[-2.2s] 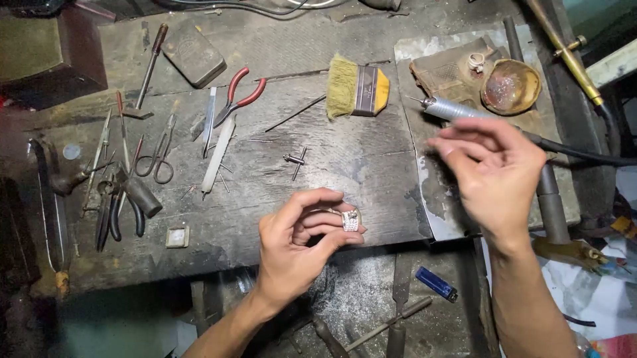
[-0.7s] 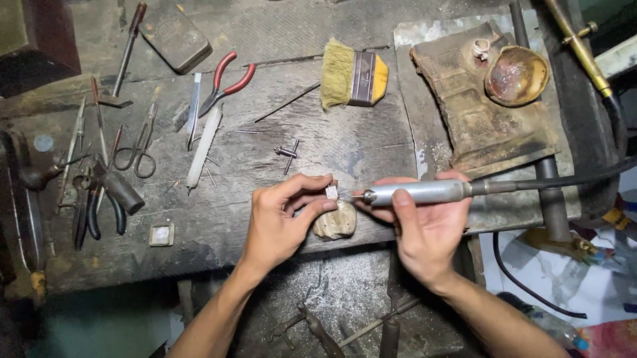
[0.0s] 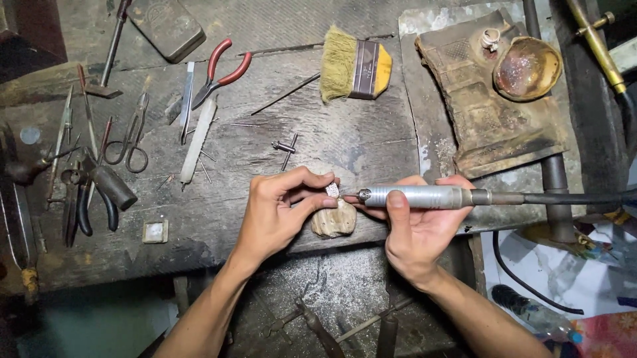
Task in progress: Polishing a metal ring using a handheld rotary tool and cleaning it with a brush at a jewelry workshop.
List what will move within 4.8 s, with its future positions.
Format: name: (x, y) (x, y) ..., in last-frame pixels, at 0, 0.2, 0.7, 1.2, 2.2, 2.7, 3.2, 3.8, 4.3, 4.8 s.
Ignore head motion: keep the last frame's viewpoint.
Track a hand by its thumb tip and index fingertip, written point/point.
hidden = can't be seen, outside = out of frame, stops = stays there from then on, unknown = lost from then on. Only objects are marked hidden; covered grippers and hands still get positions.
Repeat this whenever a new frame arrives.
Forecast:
right hand: (390, 193)/(433, 183) (387, 193)/(435, 186) (387, 193)/(437, 188) (383, 187)/(430, 179) (387, 182)/(421, 169) (395, 184)/(437, 174) (392, 190)/(435, 183) (391, 190)/(434, 181) (385, 190)/(426, 178) (386, 188)/(424, 172)

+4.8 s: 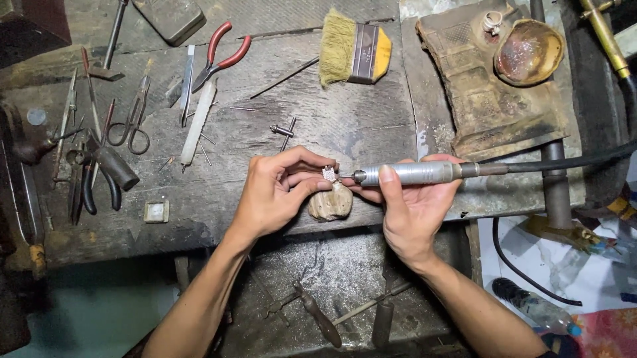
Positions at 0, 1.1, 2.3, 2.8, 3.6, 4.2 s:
right hand: (381, 169)/(420, 154) (386, 171)/(426, 160) (384, 174)/(428, 166) (388, 177)/(430, 169) (381, 172)/(422, 161) (393, 171)/(430, 164)

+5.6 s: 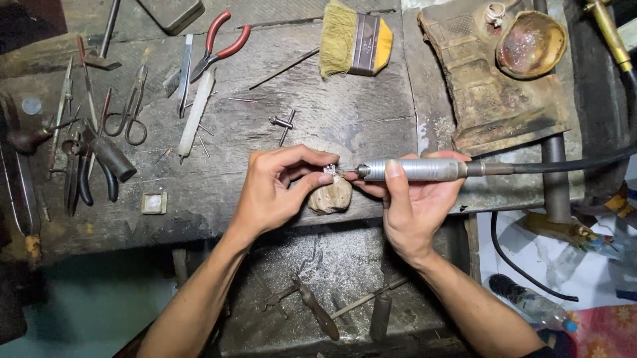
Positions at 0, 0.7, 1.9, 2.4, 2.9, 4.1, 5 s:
right hand: (398, 165)/(434, 154) (390, 162)/(430, 152) (389, 162)/(427, 150) (389, 162)/(426, 150) (384, 164)/(421, 154) (389, 165)/(428, 155) (387, 165)/(431, 151)

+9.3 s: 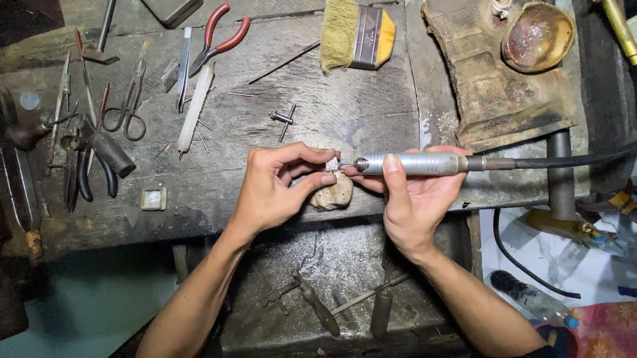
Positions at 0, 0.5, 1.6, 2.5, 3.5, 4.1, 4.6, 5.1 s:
right hand: (385, 158)/(423, 150) (389, 156)/(422, 148) (391, 156)/(429, 149) (381, 162)/(429, 156) (382, 157)/(425, 151) (382, 154)/(427, 149) (369, 153)/(415, 145) (379, 150)/(417, 140)

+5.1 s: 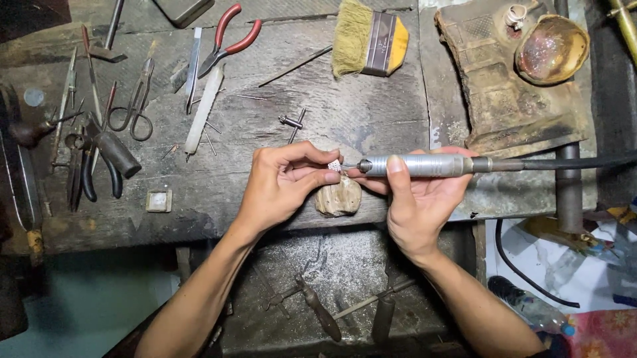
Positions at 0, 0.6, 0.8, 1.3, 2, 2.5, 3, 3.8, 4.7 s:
silver patterned ring: (334, 165) (335, 164) (337, 164) (337, 164) (336, 164) (336, 164) (336, 164) (333, 167) (319, 175)
silver rotary tool handpiece: (418, 165) (421, 168) (420, 168) (419, 166) (419, 163) (419, 162) (422, 163) (425, 165) (502, 103)
left hand: (339, 178)/(335, 160) (341, 176)/(337, 158) (341, 176)/(338, 159) (342, 177)/(338, 159) (341, 176)/(337, 159) (340, 176)/(337, 159) (339, 176)/(337, 159) (338, 177)/(331, 158) (332, 192)/(314, 162)
right hand: (392, 159)/(430, 151) (393, 157)/(436, 151) (405, 161)/(441, 155) (401, 159)/(444, 153) (392, 155)/(428, 149) (392, 154)/(427, 147) (397, 153)/(434, 147) (406, 157)/(440, 146) (540, 135)/(589, 105)

